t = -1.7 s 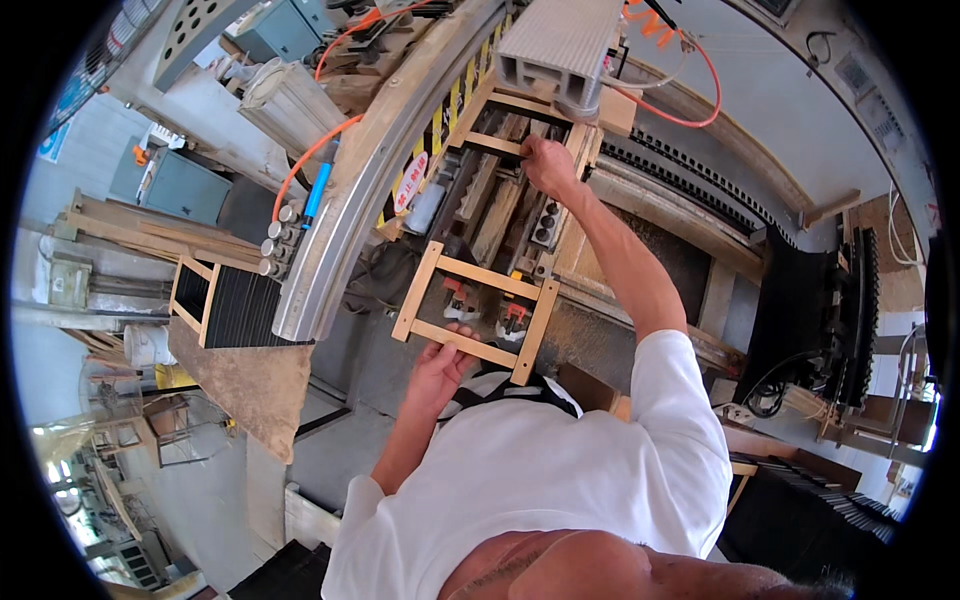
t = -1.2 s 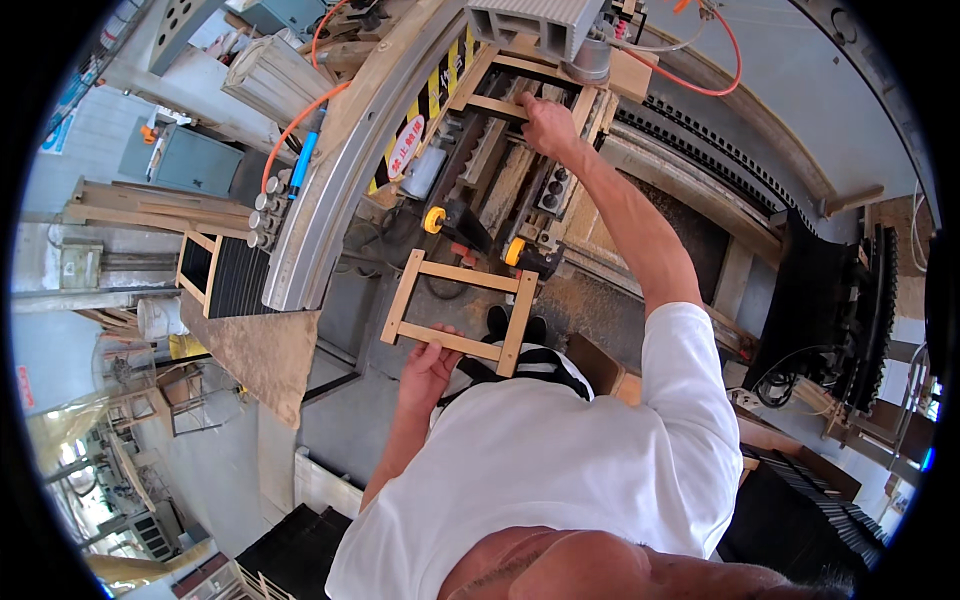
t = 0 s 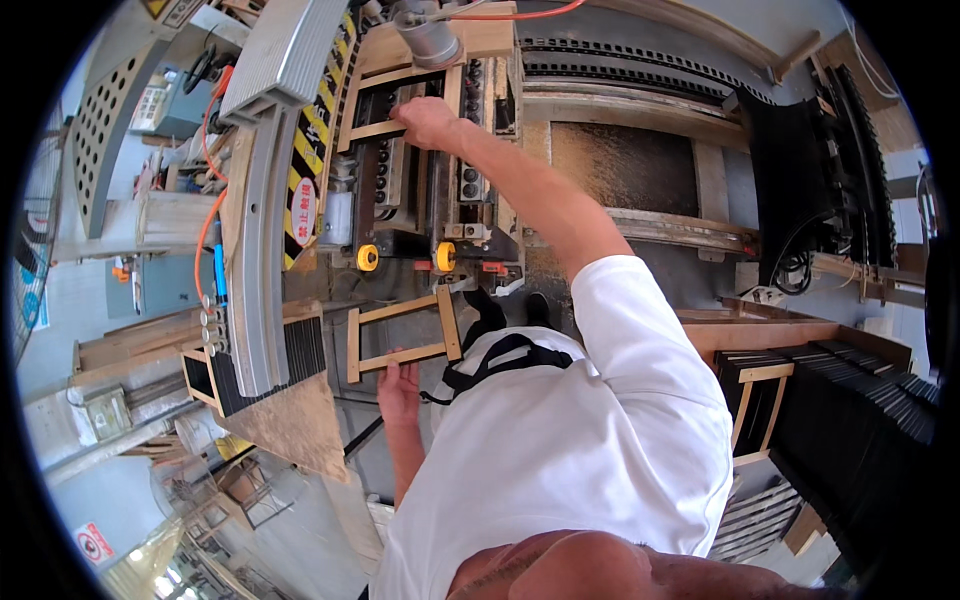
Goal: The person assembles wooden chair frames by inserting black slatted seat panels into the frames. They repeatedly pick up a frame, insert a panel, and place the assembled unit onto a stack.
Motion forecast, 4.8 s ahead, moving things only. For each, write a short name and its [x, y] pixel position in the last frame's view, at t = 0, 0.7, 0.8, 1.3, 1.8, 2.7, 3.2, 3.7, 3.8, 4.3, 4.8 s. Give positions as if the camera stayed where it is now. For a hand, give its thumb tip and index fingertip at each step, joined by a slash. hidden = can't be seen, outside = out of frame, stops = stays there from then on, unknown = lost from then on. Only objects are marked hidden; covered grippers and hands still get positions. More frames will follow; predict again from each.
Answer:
wooden ladder-shaped frame: [402, 333] [289, 402] [259, 414] [206, 366] [209, 358] [197, 379] stops
wooden ladder-shaped frame: [402, 102] [394, 108] [403, 105] [403, 105] [403, 105] [403, 105] [403, 105] [403, 105] [403, 105] [403, 172] [400, 193]
wooden ladder-shaped frame: [759, 412] [759, 412] [759, 412] [759, 412] [759, 412] [759, 412] [756, 409] [730, 349] [698, 320] [422, 151] [414, 130]
left hand: [391, 361]/[391, 351] [288, 441]/[281, 422] [261, 451]/[254, 433] [197, 402]/[197, 394] [198, 390]/[200, 381] [329, 350]/[334, 344] [419, 279]/[423, 271] [391, 124]/[411, 130] [392, 115]/[414, 121] [419, 194]/[423, 185] [418, 209]/[424, 198]
right hand: [411, 134]/[402, 121] [407, 140]/[403, 118] [396, 181]/[393, 161] [460, 359]/[458, 344] [481, 362]/[482, 350] [658, 355]/[669, 346] [734, 427]/[745, 421] [700, 400]/[712, 392] [673, 380]/[686, 370] [451, 196]/[449, 185] [446, 166]/[443, 153]

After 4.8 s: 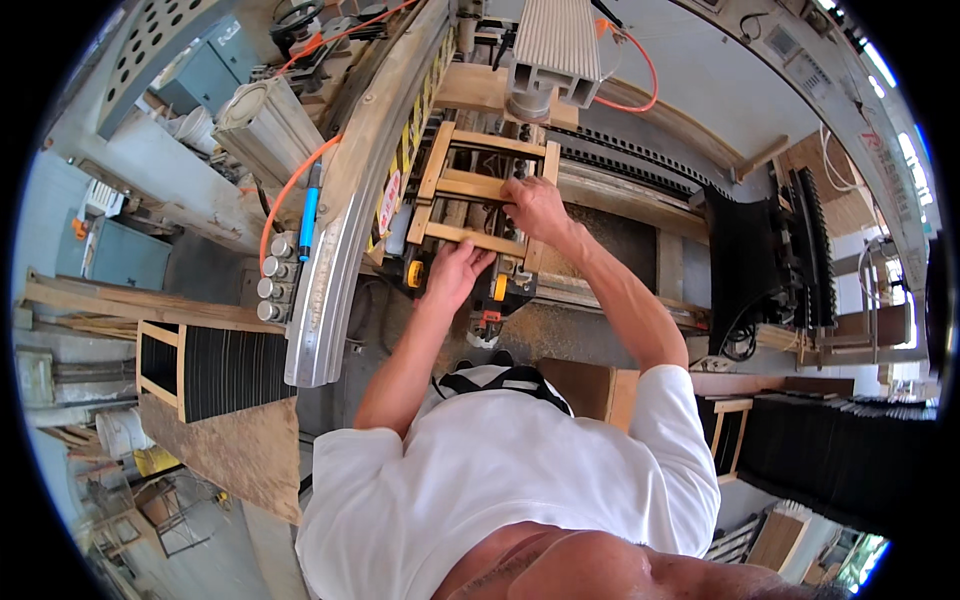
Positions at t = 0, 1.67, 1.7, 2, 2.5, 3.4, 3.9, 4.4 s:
wooden ladder-shaped frame: [477, 217] [416, 362] [411, 365] [369, 394] [177, 405] [158, 359] [158, 367] [158, 367]
wooden ladder-shaped frame: [489, 167] [469, 138] [463, 136] [470, 139] [467, 133] [480, 142] stops
left hand: [468, 240]/[474, 232] [412, 402]/[409, 387] [408, 403]/[405, 388] [363, 422]/[359, 409] [175, 449]/[176, 434] [187, 364]/[170, 354] [384, 378]/[380, 368] [470, 352]/[465, 340]
right hand: [508, 208]/[510, 195] [474, 171]/[468, 149] [476, 169]/[471, 147] [480, 168]/[472, 144] [480, 159]/[485, 133] [544, 325]/[546, 316] [722, 409]/[735, 398] [704, 457]/[715, 446]

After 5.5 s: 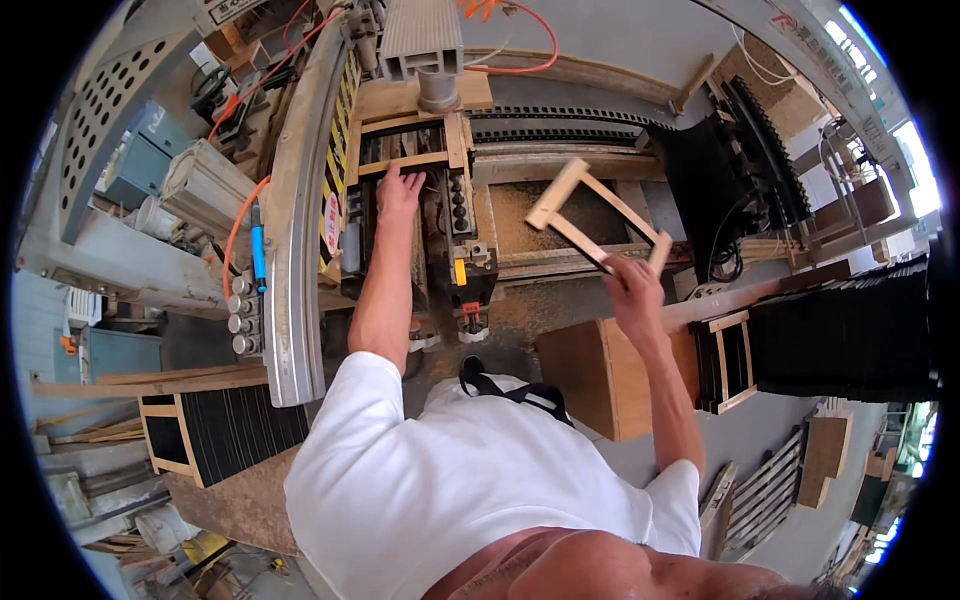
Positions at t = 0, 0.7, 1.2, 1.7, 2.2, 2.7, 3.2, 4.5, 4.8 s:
wooden ladder-shaped frame: [406, 144] [418, 194] [429, 287] [433, 334] [425, 356] [301, 447] [163, 440] [165, 430] [165, 430]
wooden ladder-shaped frame: [598, 223] [427, 179] [417, 144] [405, 144] [397, 148] [401, 141] [412, 142] stops
left hand: [396, 161]/[404, 170] [423, 220]/[423, 211] [432, 326]/[428, 310] [435, 379]/[428, 364] [428, 397]/[422, 382] [312, 489]/[304, 474] [163, 471]/[168, 460] [316, 379]/[308, 370] [447, 358]/[441, 348]
right hand: [614, 279]/[612, 264] [463, 210]/[448, 192] [444, 167]/[435, 153] [426, 167]/[412, 151] [424, 169]/[412, 149] [425, 167]/[415, 144] [416, 196]/[417, 175] [714, 344]/[727, 333] [712, 383]/[724, 372]

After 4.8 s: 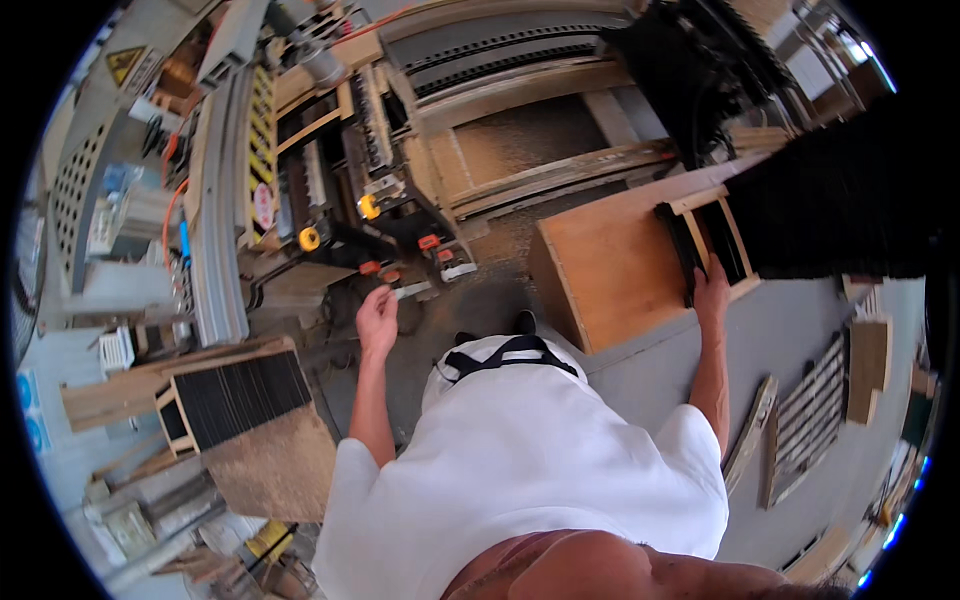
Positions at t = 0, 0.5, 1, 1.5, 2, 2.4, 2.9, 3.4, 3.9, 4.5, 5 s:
wooden ladder-shaped frame: [310, 117] [310, 117] [310, 117] [319, 145] [319, 166] [343, 236] [356, 274] [352, 295] [284, 375] [180, 435] [171, 426]
wooden ladder-shaped frame: [717, 243] [710, 224] [531, 139] [309, 131] [303, 132] [305, 121] [300, 124] [298, 129] [298, 125] stops
left hand: [389, 297]/[385, 289] [332, 214]/[331, 210] [301, 139]/[318, 145] [332, 174]/[335, 168] [328, 184]/[330, 177] [355, 275]/[352, 262] [368, 315]/[366, 305] [363, 328]/[363, 320] [296, 412]/[291, 403] [180, 468]/[185, 462] [198, 440]/[208, 437]
right hand: [698, 267]/[711, 251] [699, 252]/[708, 239] [554, 192]/[553, 173] [348, 151]/[338, 143] [343, 144]/[330, 136] [336, 132]/[325, 122] [328, 135]/[311, 127] [325, 140]/[314, 130] [325, 136]/[314, 123] [303, 165]/[304, 154] [433, 202]/[434, 195]

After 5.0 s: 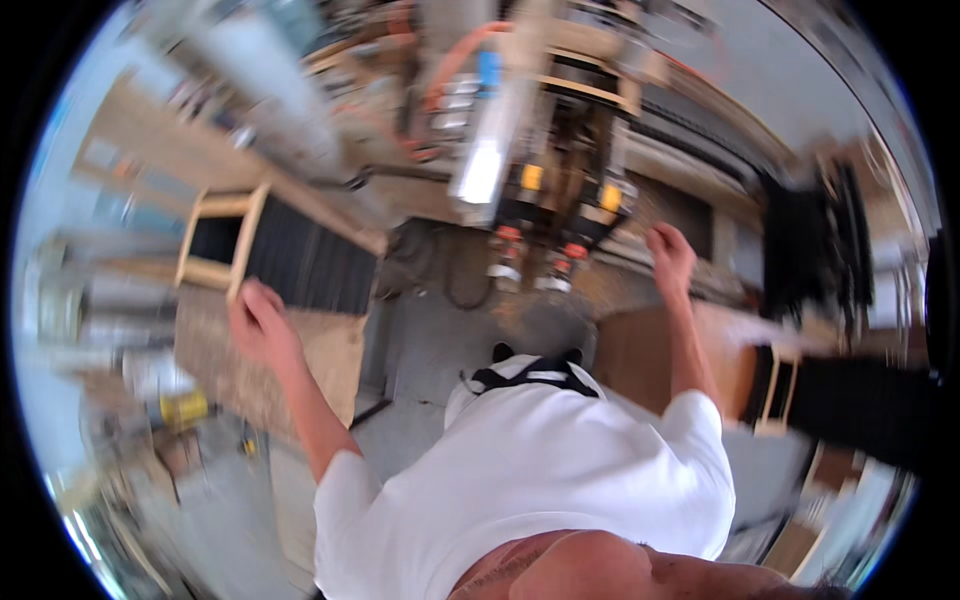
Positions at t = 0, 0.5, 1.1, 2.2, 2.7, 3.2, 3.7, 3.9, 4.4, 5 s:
wooden ladder-shaped frame: [590, 81] [590, 81] [590, 81] [590, 81] [583, 108] [591, 150] [586, 215] [580, 224] [585, 238] [544, 279]
wooden ladder-shaped frame: [777, 390] [777, 390] [786, 371] [726, 175] [592, 103] [588, 77] [572, 74] stops
left hand: [255, 284]/[268, 288] [514, 307]/[514, 302] [570, 292]/[567, 288] [552, 90]/[551, 103] [566, 137]/[569, 131] [562, 181]/[561, 169] [551, 269]/[545, 253] [546, 279]/[539, 263] [550, 290]/[543, 277] [518, 328]/[511, 318]
right hand: [655, 233]/[655, 228] [762, 363]/[770, 360] [771, 379]/[780, 374] [718, 221]/[726, 205] [605, 140]/[599, 121] [601, 106]/[593, 91] [587, 104]/[580, 89] stops

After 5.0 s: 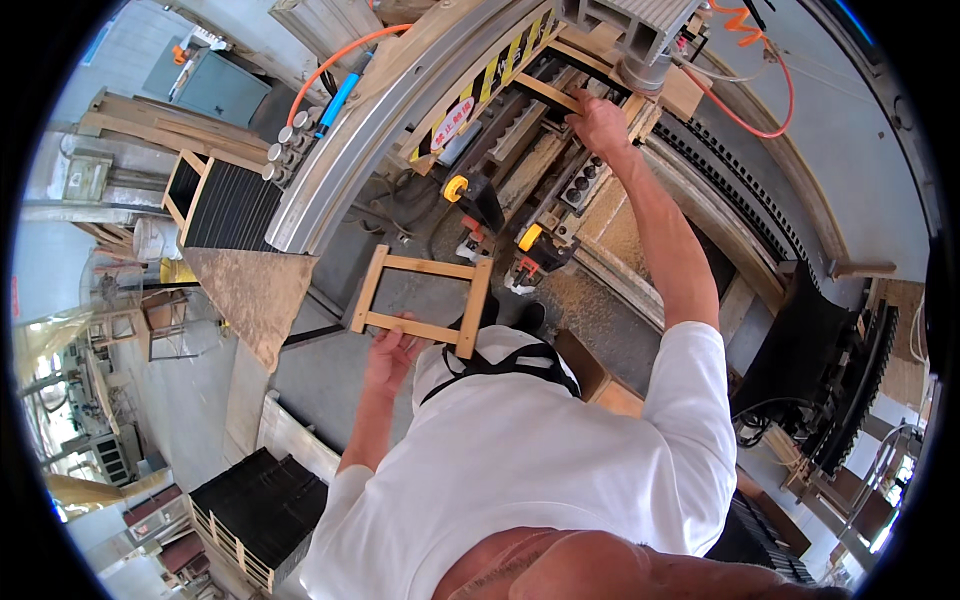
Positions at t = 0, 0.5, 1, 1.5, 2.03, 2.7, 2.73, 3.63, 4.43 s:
wooden ladder-shaped frame: [423, 298] [241, 293] [190, 192] [176, 198] [180, 189] stops
wooden ladder-shaped frame: [567, 79] [577, 80] [584, 86] [584, 86] [584, 86] [584, 86] [584, 86] [573, 106] [532, 161]
wooden ladder-shaped frame: [665, 502] [665, 502] [665, 502] [665, 502] [665, 502] [663, 500] [663, 500] [660, 235] [563, 112]
left hand: [397, 329]/[401, 316] [226, 331]/[227, 310] [168, 211]/[177, 214] [209, 196]/[196, 187] [216, 171]/[202, 156] [441, 281]/[444, 270] [450, 277]/[454, 266] [540, 120]/[547, 126] [513, 180]/[522, 169]
right hand: [570, 119]/[574, 94] [579, 115]/[592, 90] [515, 212]/[524, 197] [581, 319]/[589, 311] [651, 415]/[662, 408] [642, 490]/[656, 492] [642, 494]/[657, 496] [626, 286]/[645, 266] [568, 161]/[569, 137]

